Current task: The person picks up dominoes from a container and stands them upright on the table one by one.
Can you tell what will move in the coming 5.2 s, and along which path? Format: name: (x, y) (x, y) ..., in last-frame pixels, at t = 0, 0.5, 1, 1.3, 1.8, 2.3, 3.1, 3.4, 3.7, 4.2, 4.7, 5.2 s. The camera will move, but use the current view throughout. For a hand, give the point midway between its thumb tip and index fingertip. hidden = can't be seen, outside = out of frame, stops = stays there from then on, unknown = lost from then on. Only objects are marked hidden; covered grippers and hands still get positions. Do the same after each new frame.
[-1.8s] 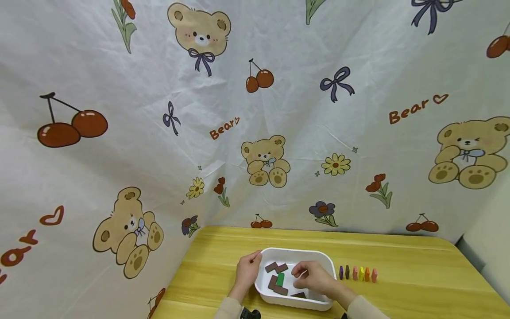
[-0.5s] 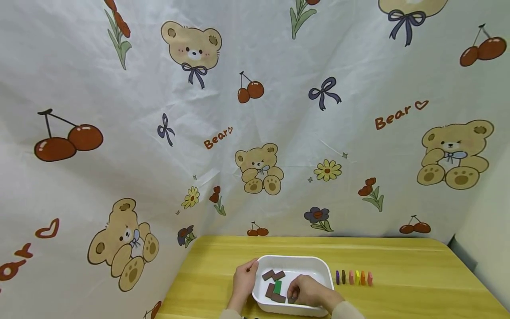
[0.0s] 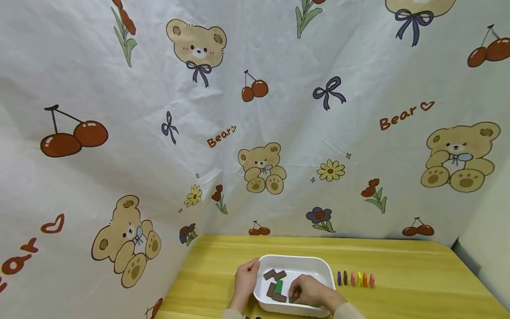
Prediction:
brown domino: (292, 300) (292, 296) (291, 291) (297, 278) (310, 271) (327, 269) (340, 276) (341, 285) (342, 288) stops
right hand: (297, 305) (297, 302) (295, 297) (297, 285) (309, 277) (327, 269) (341, 278) (343, 284) (344, 290) (344, 292) (346, 293) (341, 281)

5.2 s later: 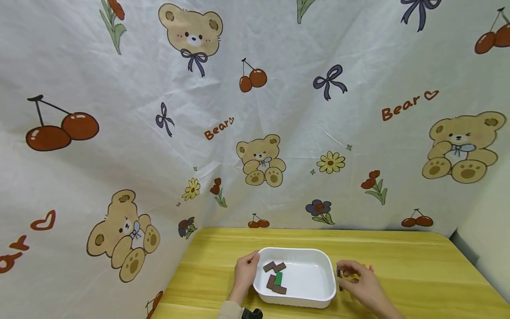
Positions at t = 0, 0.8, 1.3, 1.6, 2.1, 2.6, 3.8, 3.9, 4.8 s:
right hand: (340, 274) (307, 264) (296, 266) (289, 270) (284, 270) (283, 270) (286, 273) (286, 272) (286, 268)

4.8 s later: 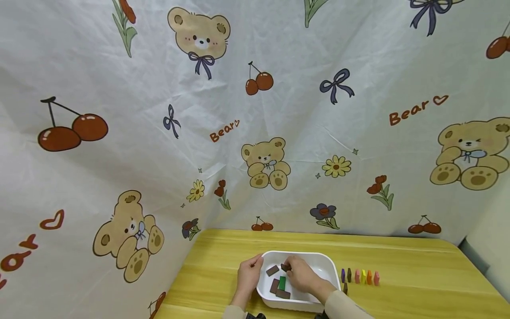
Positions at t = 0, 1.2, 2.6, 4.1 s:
brown domino: (285, 267) (306, 277) (346, 277) (352, 290)
right hand: (290, 272) (307, 283) (348, 281) (356, 294)

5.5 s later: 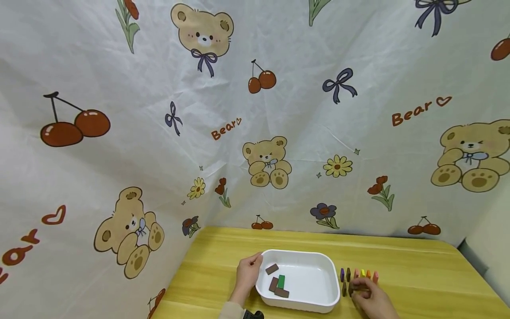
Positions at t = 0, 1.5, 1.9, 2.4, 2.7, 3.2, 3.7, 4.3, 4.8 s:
right hand: (356, 291) (319, 278) (305, 278) (294, 275) (289, 276) (283, 280) (291, 283) (289, 288) (287, 283)

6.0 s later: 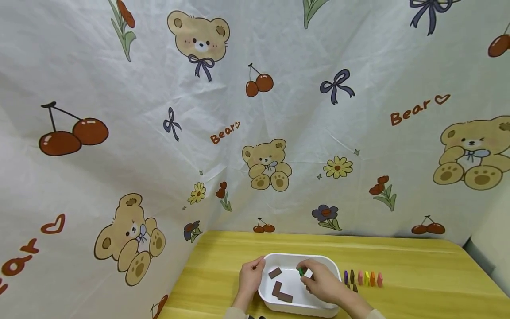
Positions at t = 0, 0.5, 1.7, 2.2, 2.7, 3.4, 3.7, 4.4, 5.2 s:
green domino: (301, 272) (318, 273) (355, 278) (363, 285) (363, 290) stops
right hand: (303, 278) (320, 278) (358, 280) (365, 287) (365, 293) (365, 291) (360, 285) (320, 279) (296, 279)

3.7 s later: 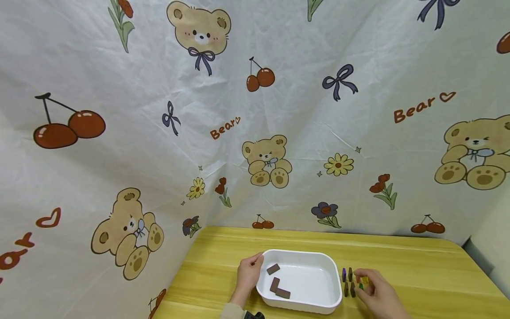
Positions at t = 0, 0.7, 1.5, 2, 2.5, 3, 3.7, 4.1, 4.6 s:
right hand: (358, 284) (318, 276) (294, 276) (288, 278) (283, 289) (284, 295) (284, 295) (284, 295) (282, 292)

